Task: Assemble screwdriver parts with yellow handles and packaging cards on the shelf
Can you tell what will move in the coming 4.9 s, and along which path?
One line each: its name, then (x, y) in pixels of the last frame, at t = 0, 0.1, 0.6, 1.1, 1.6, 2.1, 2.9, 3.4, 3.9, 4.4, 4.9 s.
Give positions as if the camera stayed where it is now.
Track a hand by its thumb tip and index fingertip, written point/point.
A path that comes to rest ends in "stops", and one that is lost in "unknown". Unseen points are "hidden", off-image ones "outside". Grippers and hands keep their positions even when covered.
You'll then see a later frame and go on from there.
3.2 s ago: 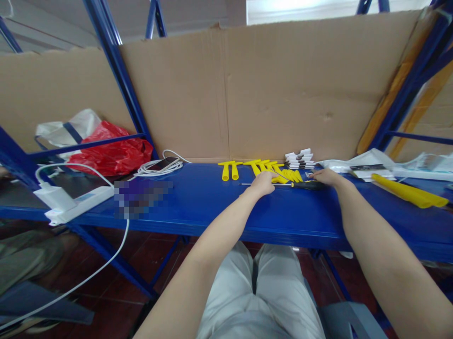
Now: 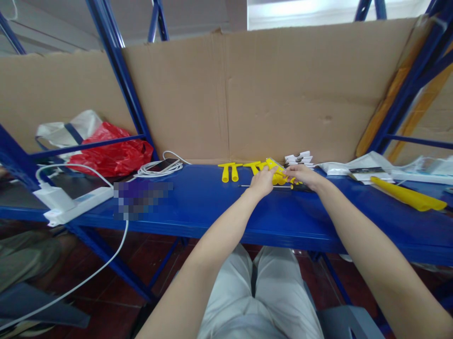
yellow T-shaped plastic scraper handle: (273, 172) (273, 172) (273, 173) (267, 173) (268, 177) (269, 177) (269, 178) (269, 178) (268, 185) stops
left hand: (268, 179)/(277, 167) (268, 181)/(278, 167) (267, 182)/(281, 168) (265, 177)/(274, 159) (268, 178)/(276, 159) (268, 179)/(276, 160) (272, 181)/(278, 158) (272, 181)/(278, 158) (276, 183)/(273, 159) (281, 183)/(278, 163) (283, 184)/(282, 164)
right hand: (281, 172)/(284, 176) (283, 171)/(286, 174) (282, 168)/(285, 173) (316, 175)/(316, 178) (316, 181)/(314, 182) (313, 181)/(313, 182) stops

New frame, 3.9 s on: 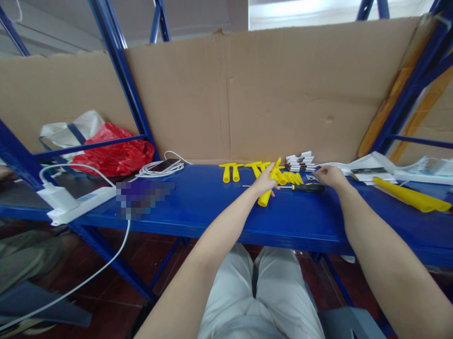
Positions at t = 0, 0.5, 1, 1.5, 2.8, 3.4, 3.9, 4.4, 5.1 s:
yellow T-shaped plastic scraper handle: (270, 186) (272, 186) (272, 186) (272, 187) (265, 180) (264, 182) stops
long screwdriver with black and yellow grip: (295, 187) (295, 187) (295, 187) (295, 187) (295, 187) (294, 186) (285, 179) (284, 169) (300, 158)
left hand: (277, 183)/(275, 159) (283, 183)/(279, 164) (284, 184)/(283, 165) (284, 185)/(284, 166) (272, 173)/(261, 158) (271, 175)/(260, 160) (270, 173)/(261, 159) (268, 168)/(257, 153) (269, 173)/(258, 160)

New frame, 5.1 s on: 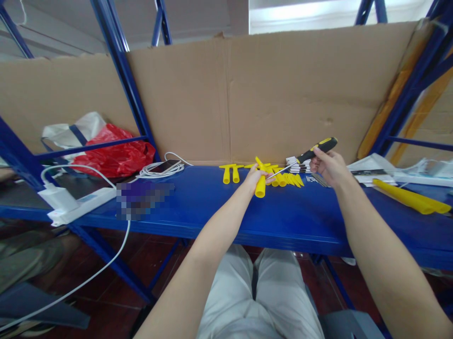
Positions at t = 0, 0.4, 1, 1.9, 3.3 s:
long screwdriver with black and yellow grip: (299, 160) (314, 158) (346, 158) (345, 156) (348, 159)
left hand: (268, 175)/(258, 161) (270, 177)/(260, 163) (269, 177)/(261, 162) (273, 179)/(266, 164) (276, 180)/(272, 164)
right hand: (312, 144)/(314, 153) (329, 138)/(331, 150) (371, 145)/(367, 152) (374, 148)/(366, 152) (375, 151)/(369, 156)

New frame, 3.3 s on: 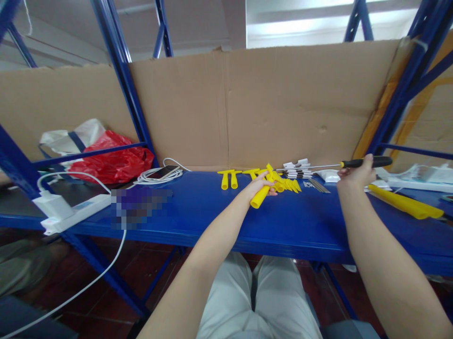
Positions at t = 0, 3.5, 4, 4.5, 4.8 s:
long screwdriver with black and yellow grip: (343, 165) (316, 159) (313, 157) (313, 159) (310, 160)
left hand: (274, 186)/(270, 170) (262, 178)/(252, 164) (261, 177)/(250, 164) stops
right hand: (369, 157)/(363, 162) (352, 149)/(351, 153) (353, 151)/(346, 155) (349, 149)/(347, 155) (350, 147)/(344, 156)

